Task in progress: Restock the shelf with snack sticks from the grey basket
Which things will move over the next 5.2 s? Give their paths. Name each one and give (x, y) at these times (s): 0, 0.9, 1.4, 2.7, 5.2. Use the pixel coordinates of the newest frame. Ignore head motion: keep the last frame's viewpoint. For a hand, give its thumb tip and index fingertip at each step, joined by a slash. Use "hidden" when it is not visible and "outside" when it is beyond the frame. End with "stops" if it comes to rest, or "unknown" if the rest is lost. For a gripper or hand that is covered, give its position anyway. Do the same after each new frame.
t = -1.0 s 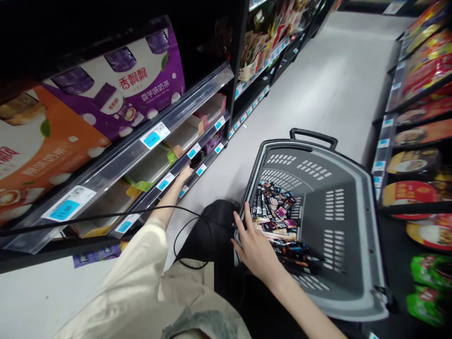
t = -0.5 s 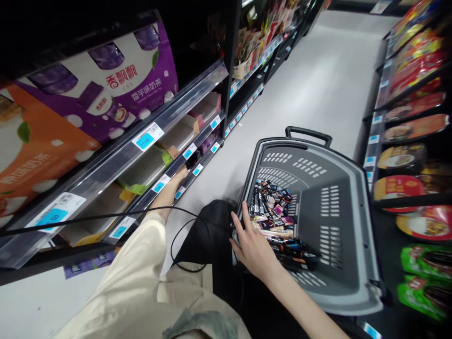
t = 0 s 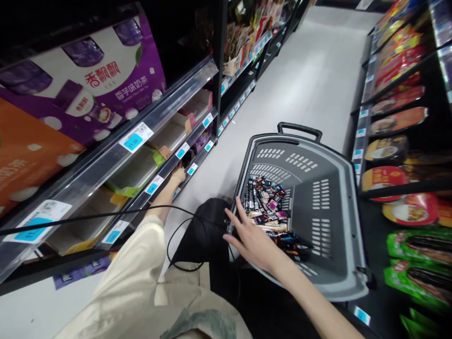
black and purple snack stick bunch: hidden hidden hidden (276, 186) (185, 159)
left hand: (188, 175)/(185, 168) (190, 179)/(187, 174) (188, 180)/(189, 172) (258, 191)/(255, 179) (186, 168)/(183, 164)
right hand: (226, 232)/(225, 209) (250, 212)/(251, 206) (249, 205)/(251, 206) (312, 178)/(310, 193) (247, 201)/(244, 201)

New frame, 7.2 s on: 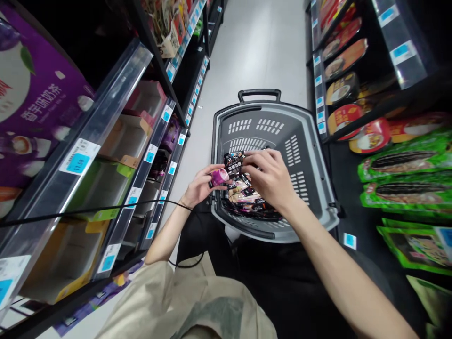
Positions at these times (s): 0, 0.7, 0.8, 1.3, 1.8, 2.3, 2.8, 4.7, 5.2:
black and purple snack stick bunch: (232, 170) (239, 165) (238, 165) (227, 155) (235, 166) (165, 162) (161, 162) hidden hidden
black and purple snack stick: hidden hidden hidden hidden hidden hidden hidden (331, 144) (303, 151)
left hand: (214, 175)/(223, 168) (228, 186)/(227, 174) (231, 186)/(227, 173) (221, 179)/(221, 171) (216, 183)/(218, 172) (164, 169)/(165, 168) (165, 170)/(160, 165) unknown
right hand: (251, 167)/(242, 171) (251, 157)/(253, 145) (249, 156)/(254, 143) (241, 158)/(244, 153) (226, 171)/(230, 170) (212, 215)/(204, 193) (234, 174)/(230, 170) (308, 172)/(314, 154) (286, 155)/(287, 152)

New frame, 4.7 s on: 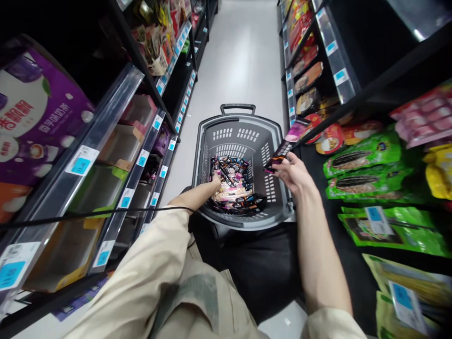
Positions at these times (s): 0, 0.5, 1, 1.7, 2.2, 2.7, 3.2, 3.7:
black and purple snack stick: (285, 147) (265, 153) (268, 151) (276, 152) (247, 157) (251, 152) (245, 153) (235, 137)
black and purple snack stick: hidden hidden hidden (250, 155) (235, 144) (241, 146) (246, 150) (235, 134)
right hand: (271, 169)/(277, 155) (252, 156)/(255, 154) (259, 149)/(260, 149) (260, 146)/(269, 150) (235, 166)/(242, 159) (251, 148)/(246, 151) (237, 165)/(243, 158) (236, 162)/(243, 148)

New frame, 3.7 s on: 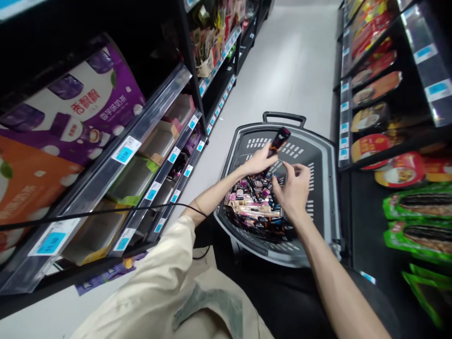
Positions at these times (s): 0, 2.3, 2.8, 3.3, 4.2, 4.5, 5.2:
black and purple snack stick: (275, 147) (180, 161) (180, 161) hidden hidden hidden hidden
black and purple snack stick: (277, 144) (180, 161) (180, 161) hidden hidden hidden hidden
black and purple snack stick bunch: hidden hidden hidden hidden (251, 204) (255, 195) (260, 190)
left hand: (277, 155)/(275, 149) (190, 165)/(185, 162) (183, 167)/(180, 160) (211, 165)/(216, 168) (236, 209)/(243, 214) (254, 196)/(254, 199) (255, 186)/(251, 189)
right hand: (273, 176)/(283, 161) (256, 195)/(255, 191) (272, 215)/(266, 205) (268, 220)/(268, 213) (260, 205)/(252, 199) (263, 187)/(257, 181) (275, 172)/(267, 178)

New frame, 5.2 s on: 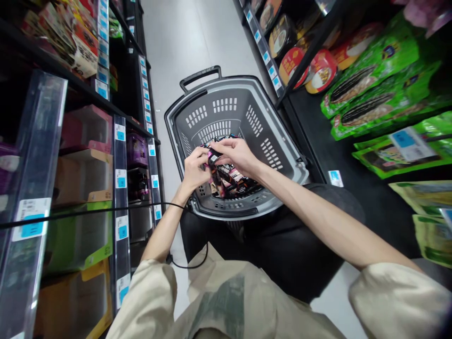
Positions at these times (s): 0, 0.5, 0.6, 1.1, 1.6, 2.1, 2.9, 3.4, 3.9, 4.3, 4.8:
black and purple snack stick bunch: (213, 165) (203, 167) (203, 168) (202, 160) (210, 140) (203, 143) (195, 146) (203, 148) (201, 149) (189, 144) (184, 149)
black and purple snack stick bunch: hidden hidden hidden hidden (226, 139) (224, 139) (236, 148) (224, 147) (220, 146) (219, 143) (201, 144)
left hand: (210, 163)/(209, 168) (204, 156)/(197, 166) (199, 153)/(189, 164) (193, 144)/(195, 137) (214, 151)/(207, 147) (202, 145)/(210, 143) (202, 145)/(198, 138) (210, 150)/(205, 140) (212, 153)/(208, 147) (200, 146)/(199, 142) (192, 145)/(201, 144)
right hand: (208, 143)/(212, 150) (199, 165)/(200, 149) (201, 166)/(204, 150) (198, 163)/(209, 151) (213, 135)/(221, 132) (211, 130)/(222, 132) (233, 111)/(222, 132) (215, 126)/(220, 136) (219, 123)/(230, 129) (219, 143)/(229, 137) (205, 161)/(212, 155)

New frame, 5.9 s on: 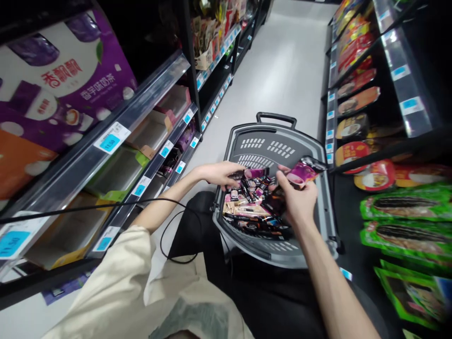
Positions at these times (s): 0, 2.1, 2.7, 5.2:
black and purple snack stick bunch: (293, 184) (223, 198) (222, 188) (246, 197)
right hand: (270, 172)/(274, 170) (220, 203)/(224, 202) (216, 198)/(222, 194) (246, 176)/(238, 187)

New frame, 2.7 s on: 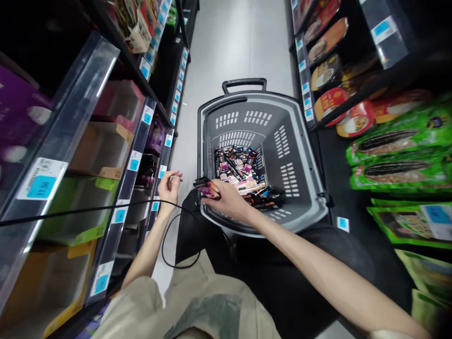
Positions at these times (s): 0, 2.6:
black and purple snack stick bunch: (206, 187) (232, 190)
left hand: (178, 177)/(180, 171) (153, 171)/(153, 172)
right hand: (202, 200)/(208, 194) (224, 169)/(223, 181)

